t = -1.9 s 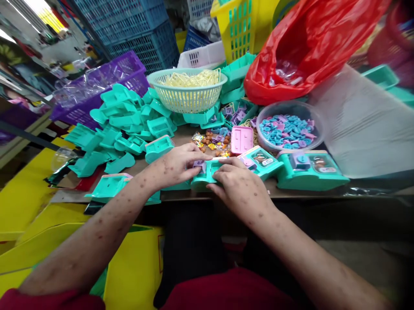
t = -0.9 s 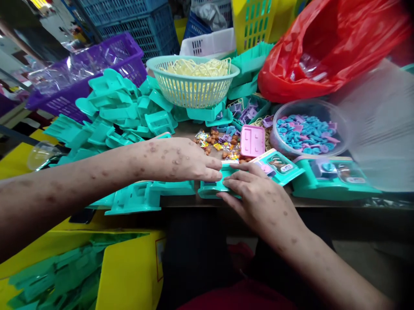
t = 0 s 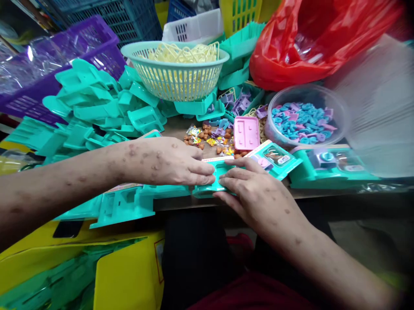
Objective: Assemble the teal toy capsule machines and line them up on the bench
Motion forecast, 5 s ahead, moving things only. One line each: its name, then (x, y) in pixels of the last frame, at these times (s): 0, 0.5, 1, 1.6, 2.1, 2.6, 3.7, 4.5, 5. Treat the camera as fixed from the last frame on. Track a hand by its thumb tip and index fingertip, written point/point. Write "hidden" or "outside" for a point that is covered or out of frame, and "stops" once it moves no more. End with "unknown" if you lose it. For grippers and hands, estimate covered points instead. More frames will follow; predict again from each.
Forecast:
teal toy machine body: (215, 177) (214, 178) (214, 179) (211, 183) (213, 183) (212, 182) (209, 180) (206, 183) (206, 183)
left hand: (196, 175)/(209, 186) (197, 176)/(203, 189) (198, 173)/(205, 187) (204, 176)/(198, 190) (200, 172)/(199, 182) unknown
right hand: (216, 190)/(221, 192) (215, 191)/(220, 192) (215, 191)/(220, 193) (215, 191)/(216, 191) (215, 192)/(217, 192) (215, 192)/(215, 191) (217, 193)/(206, 173) stops

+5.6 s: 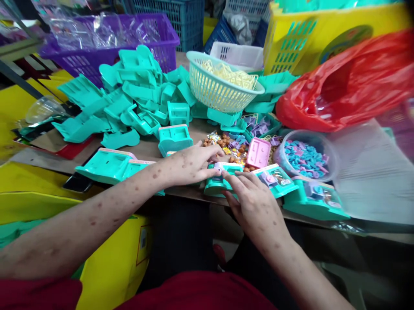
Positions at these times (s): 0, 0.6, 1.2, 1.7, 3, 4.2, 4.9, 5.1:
small blue plastic knob: hidden hidden hidden hidden hidden hidden (283, 142) (216, 154)
left hand: (222, 173)/(223, 164) (216, 190)/(223, 163) (214, 191)/(219, 163) (209, 186)/(221, 169) (216, 186)/(223, 166) (296, 142)/(290, 140) (289, 146)/(291, 145) (237, 157)/(230, 154)
right hand: (228, 190)/(223, 172) (227, 189)/(223, 171) (226, 189)/(224, 173) (226, 189)/(223, 170) (226, 189)/(230, 172) (229, 185)/(226, 186) stops

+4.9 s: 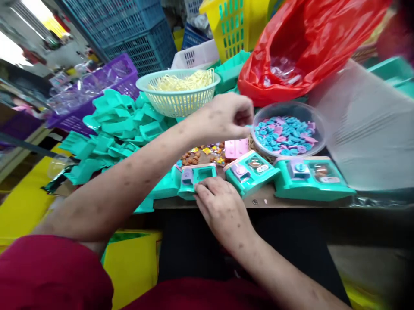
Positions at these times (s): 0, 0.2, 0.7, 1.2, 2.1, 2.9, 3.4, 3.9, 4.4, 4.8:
small blue plastic knob: (250, 127) (186, 162) (186, 172) stops
left hand: (244, 134)/(247, 131) (190, 163)/(189, 161) (184, 173)/(187, 172) (187, 174)/(188, 174) (184, 174)/(182, 177) (178, 187)/(179, 185) unknown
right hand: (198, 194)/(195, 191) (197, 194)/(194, 192) (195, 193)/(193, 192) (195, 193)/(194, 191) (195, 193)/(196, 192) (198, 218)/(187, 203) unknown

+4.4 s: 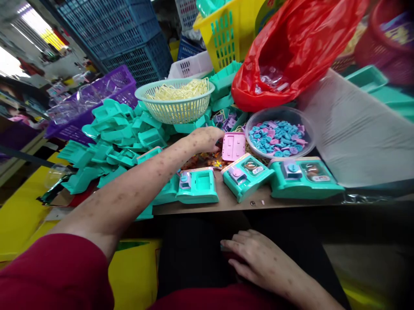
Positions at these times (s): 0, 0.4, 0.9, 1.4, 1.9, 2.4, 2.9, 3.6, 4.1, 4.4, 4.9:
small brown toy figure: hidden (218, 144) (211, 160) (201, 181) stops
left hand: (217, 149)/(221, 142) (215, 146)/(216, 145) (203, 184)/(204, 192) (185, 185)/(189, 181) (187, 181)/(189, 179) (185, 184)/(187, 177) (185, 183)/(187, 176) (188, 181)/(185, 177) (174, 174)/(176, 172) (182, 181)/(185, 178) (184, 175)/(185, 173)
right hand: (233, 261)/(221, 247) (235, 255)/(224, 240) (241, 260)/(227, 240) (257, 261)/(248, 250) (251, 252)/(244, 240) (251, 249)/(244, 238) (250, 248)/(244, 238) (250, 248)/(247, 238) (251, 244)/(246, 237) (252, 243)/(248, 236) (253, 241)/(250, 235)

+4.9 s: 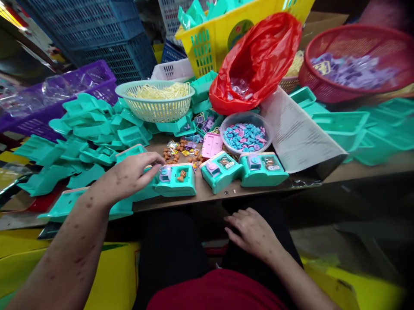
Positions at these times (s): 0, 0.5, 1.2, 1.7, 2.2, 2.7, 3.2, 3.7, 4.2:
clear plastic cover with sticker: hidden hidden hidden (244, 86) (194, 119) (174, 199) (180, 209) (176, 209) (171, 177)
left hand: (165, 167)/(166, 168) (172, 171)/(175, 166) (180, 179)/(185, 177) unknown
right hand: (228, 227)/(226, 223) (228, 226)/(226, 223) (245, 140)/(237, 137) (248, 90)/(244, 88) (204, 115)/(202, 108) (187, 197)/(179, 189) (183, 195)/(184, 194) (180, 193)/(189, 175) (189, 201)/(194, 180)

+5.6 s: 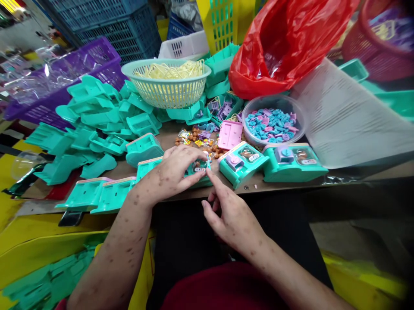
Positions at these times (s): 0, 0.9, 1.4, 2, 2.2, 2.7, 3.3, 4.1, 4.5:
left hand: (204, 172)/(209, 161) (203, 169)/(211, 163) (204, 171)/(208, 159) (203, 170)/(209, 155) (202, 170)/(209, 154) (203, 173)/(206, 162) (198, 172)/(204, 155) (190, 181)/(196, 171) (184, 185)/(199, 174)
right hand: (206, 203)/(205, 169) (208, 199)/(209, 165) (209, 191)/(206, 168) (204, 198)/(209, 162) (207, 194)/(208, 162) (213, 183)/(208, 179) (206, 191)/(205, 167) (207, 199)/(208, 170) (206, 193)/(201, 174)

